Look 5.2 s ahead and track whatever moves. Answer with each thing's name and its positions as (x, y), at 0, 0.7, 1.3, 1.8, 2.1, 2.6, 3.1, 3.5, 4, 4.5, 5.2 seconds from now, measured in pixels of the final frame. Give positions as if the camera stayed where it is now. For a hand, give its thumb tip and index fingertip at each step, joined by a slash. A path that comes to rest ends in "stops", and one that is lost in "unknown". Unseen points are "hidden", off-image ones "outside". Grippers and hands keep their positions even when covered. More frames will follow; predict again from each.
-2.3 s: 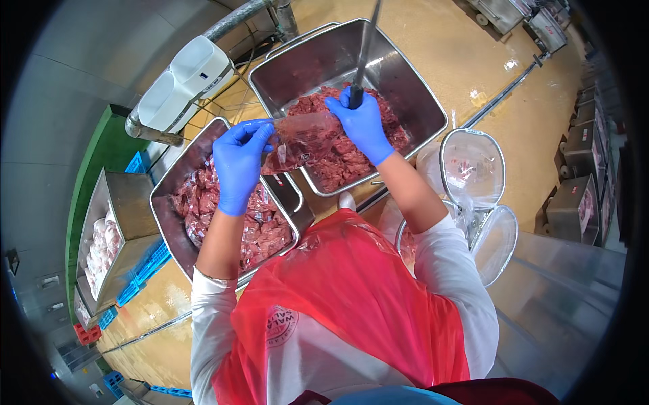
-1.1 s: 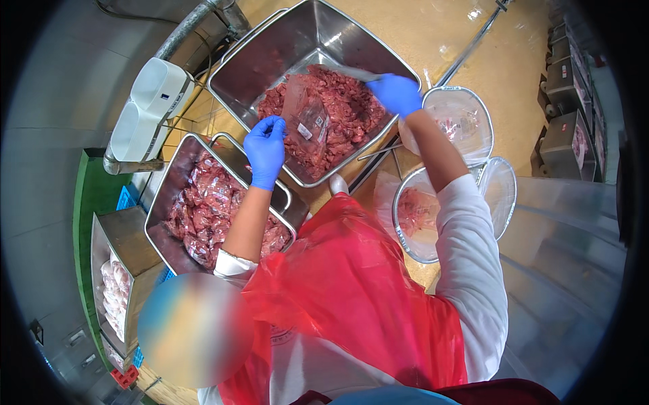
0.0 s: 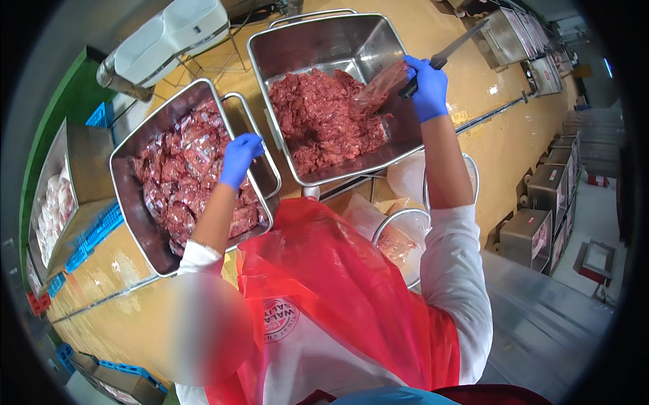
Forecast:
black-handled knife: (446, 53) (440, 213) (410, 278) (245, 86) (298, 55) (443, 37) (376, 164) (348, 107) (370, 156) (434, 137) (431, 30)
clear plastic bag of meat: (380, 87) (417, 163) hidden hidden hidden hidden hidden hidden hidden hidden hidden
clear plastic bag of meat: hidden hidden (177, 214) (212, 153) (241, 146) (368, 105) (326, 118) (327, 133) (370, 123) (371, 113) (358, 66)
left hand: (258, 138)/(261, 139) (232, 205)/(229, 206) (201, 205)/(200, 203) (188, 157)/(188, 152) (197, 148)/(195, 140) (327, 98)/(324, 94) (318, 114)/(315, 109) (311, 124)/(307, 123) (361, 105)/(367, 108) (348, 66)/(350, 69) (243, 178)/(247, 177)
right hand: (407, 59)/(415, 63) (451, 192)/(450, 195) (406, 264)/(410, 263) (231, 143)/(240, 134) (258, 107)/(276, 112) (405, 65)/(417, 72) (386, 191)/(398, 195) (363, 120)/(367, 124) (347, 170)/(352, 172) (399, 132)/(407, 140) (398, 47)/(409, 52)

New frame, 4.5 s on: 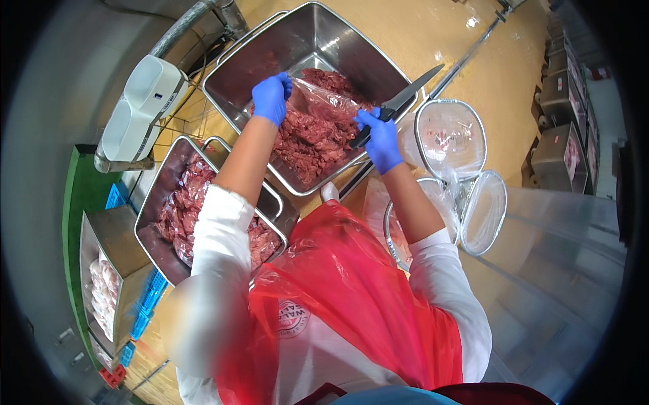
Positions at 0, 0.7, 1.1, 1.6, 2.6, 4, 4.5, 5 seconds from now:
black-handled knife: (399, 101) outside (323, 11) (502, 162) (304, 188) (350, 137) (276, 100) (333, 151)
clear plastic bag of meat: (324, 107) (291, 70) (300, 65) (428, 138) hidden hidden hidden hidden
clear plastic bag of meat: hidden hidden hidden hidden (231, 219) (285, 119) (272, 115) (301, 127)
left hand: (284, 74)/(288, 75) (246, 210)/(250, 208) (235, 256)/(237, 255) (226, 227)/(226, 227) (208, 205)/(208, 208) (272, 103)/(272, 102) (259, 123)/(259, 124) (285, 114)/(291, 117)
right hand: (361, 113)/(373, 116) (314, 33)/(326, 32) (311, 32)/(326, 27) (471, 159)/(471, 163) (293, 213)/(300, 203) (366, 160)/(381, 162) (291, 111)/(306, 110) (321, 168)/(322, 169)

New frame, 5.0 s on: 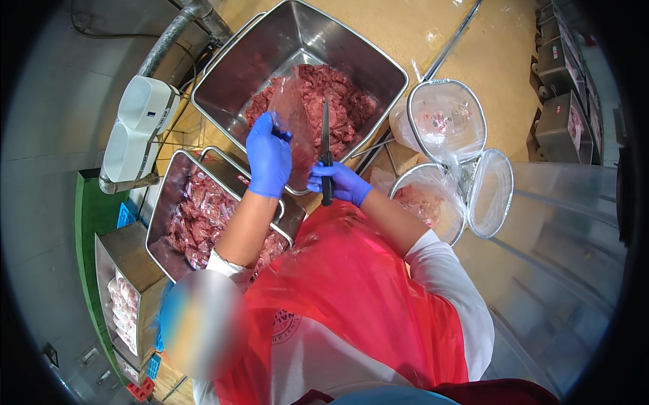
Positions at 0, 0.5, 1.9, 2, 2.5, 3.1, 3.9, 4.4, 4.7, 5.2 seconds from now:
black-handled knife: (326, 147) (360, 57) (485, 229) (482, 264) (415, 258) (226, 175) (273, 144) (353, 150) (358, 127) (333, 35)
clear plastic bag of meat: (292, 127) (302, 101) (459, 191) (450, 228) hidden hidden hidden hidden hidden hidden
clear plastic bag of meat: hidden hidden hidden hidden (249, 203) (202, 216) (261, 140) (312, 143) (303, 107) (286, 91)
left hand: (269, 118)/(274, 120) (255, 91)/(257, 91) (253, 237)/(255, 238) (250, 231)/(251, 230) (236, 193)/(237, 189) (184, 219)/(183, 215) (267, 160)/(265, 163) (294, 137)/(301, 147) (257, 92)/(267, 98) (254, 100)/(270, 106)
right hand: (316, 166)/(316, 167) (331, 81)/(344, 85) (493, 217)/(487, 216) (483, 245)/(473, 247) (400, 261)/(408, 259) (226, 209)/(231, 203) (293, 155)/(307, 148) (343, 172)/(339, 176) (331, 141)/(337, 141) (298, 49)/(305, 53)

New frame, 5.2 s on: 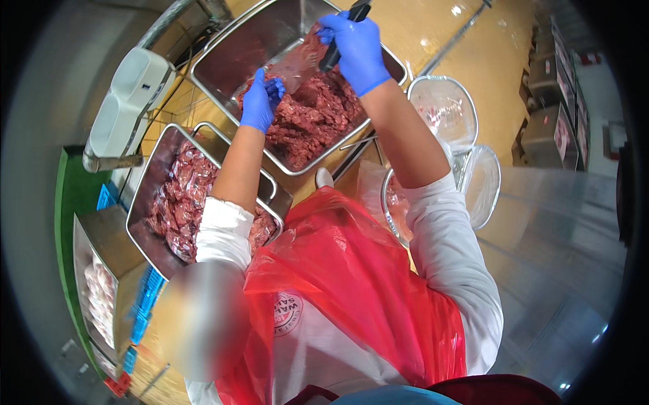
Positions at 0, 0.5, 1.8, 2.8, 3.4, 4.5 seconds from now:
black-handled knife: (357, 12) (352, 24) hidden (401, 204) (205, 168) (292, 125)
clear plastic bag of meat: (298, 63) (290, 58) (394, 195) hidden hidden hidden
clear plastic bag of meat: hidden hidden hidden (247, 186) (223, 203) (245, 114)
left hand: (261, 72)/(275, 81) (219, 195)/(226, 196) (235, 242)/(237, 241) (238, 187)/(235, 182) (217, 204)/(208, 196) (234, 111)/(230, 113)
right hand: (323, 20)/(328, 24) (325, 25)/(324, 27) (405, 202)/(406, 200) (398, 206)/(405, 217) (217, 198)/(218, 190) (318, 142)/(335, 135)

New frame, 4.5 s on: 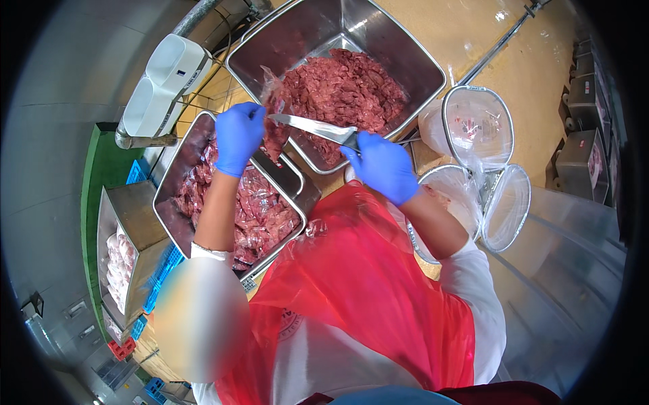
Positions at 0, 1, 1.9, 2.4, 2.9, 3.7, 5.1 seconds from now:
black-handled knife: (320, 129) (308, 99) (361, 120) (397, 35) outside hidden (191, 155)
clear plastic bag of meat: (274, 113) (300, 113) (332, 83) (330, 81) (336, 42) (485, 191) hidden
clear plastic bag of meat: hidden hidden hidden hidden hidden (234, 217) (209, 201)
left hand: (263, 110)/(259, 111) (273, 114)/(270, 113) (297, 70)/(303, 66) (286, 72)/(289, 74) (292, 48)/(298, 53) (224, 218)/(224, 219) (197, 193)/(195, 187)
right hand: (346, 149)/(365, 143) (329, 111)/(345, 108) (339, 136)/(344, 136) (362, 60)/(377, 58) (370, 8)/(380, 11) (514, 215)/(510, 216) (207, 195)/(207, 185)

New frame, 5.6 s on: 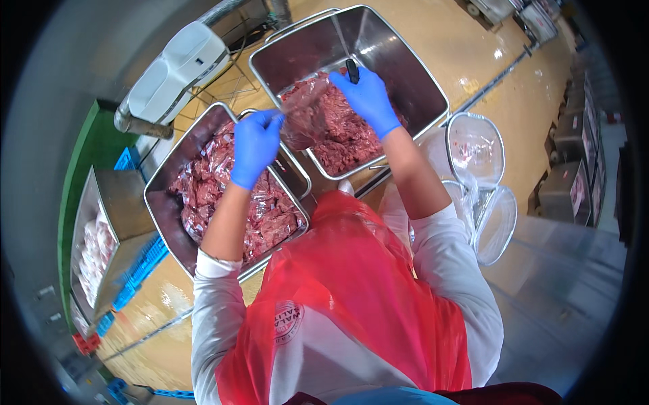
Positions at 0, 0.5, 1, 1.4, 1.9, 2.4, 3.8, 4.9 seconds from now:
black-handled knife: (351, 67) (323, 107) (409, 121) (403, 113) (407, 15) (380, 34) (448, 193) (314, 74)
clear plastic bag of meat: (305, 113) (335, 105) (359, 113) (352, 89) (360, 63) (345, 71) hidden hidden
clear plastic bag of meat: hidden hidden hidden hidden hidden hidden (191, 224) (262, 150)
left hand: (281, 117)/(281, 117) (328, 118)/(325, 121) (349, 106)/(353, 110) (330, 75)/(335, 78) (320, 73)/(327, 83) (257, 223)/(261, 226) (189, 228)/(190, 228) (251, 163)/(234, 152)
right hand: (335, 77)/(345, 80) (342, 126)/(354, 126) (406, 140)/(404, 149) (381, 124)/(388, 124) (386, 32)/(392, 32) (363, 37)/(365, 39) (444, 196)/(448, 191) (279, 121)/(298, 124)

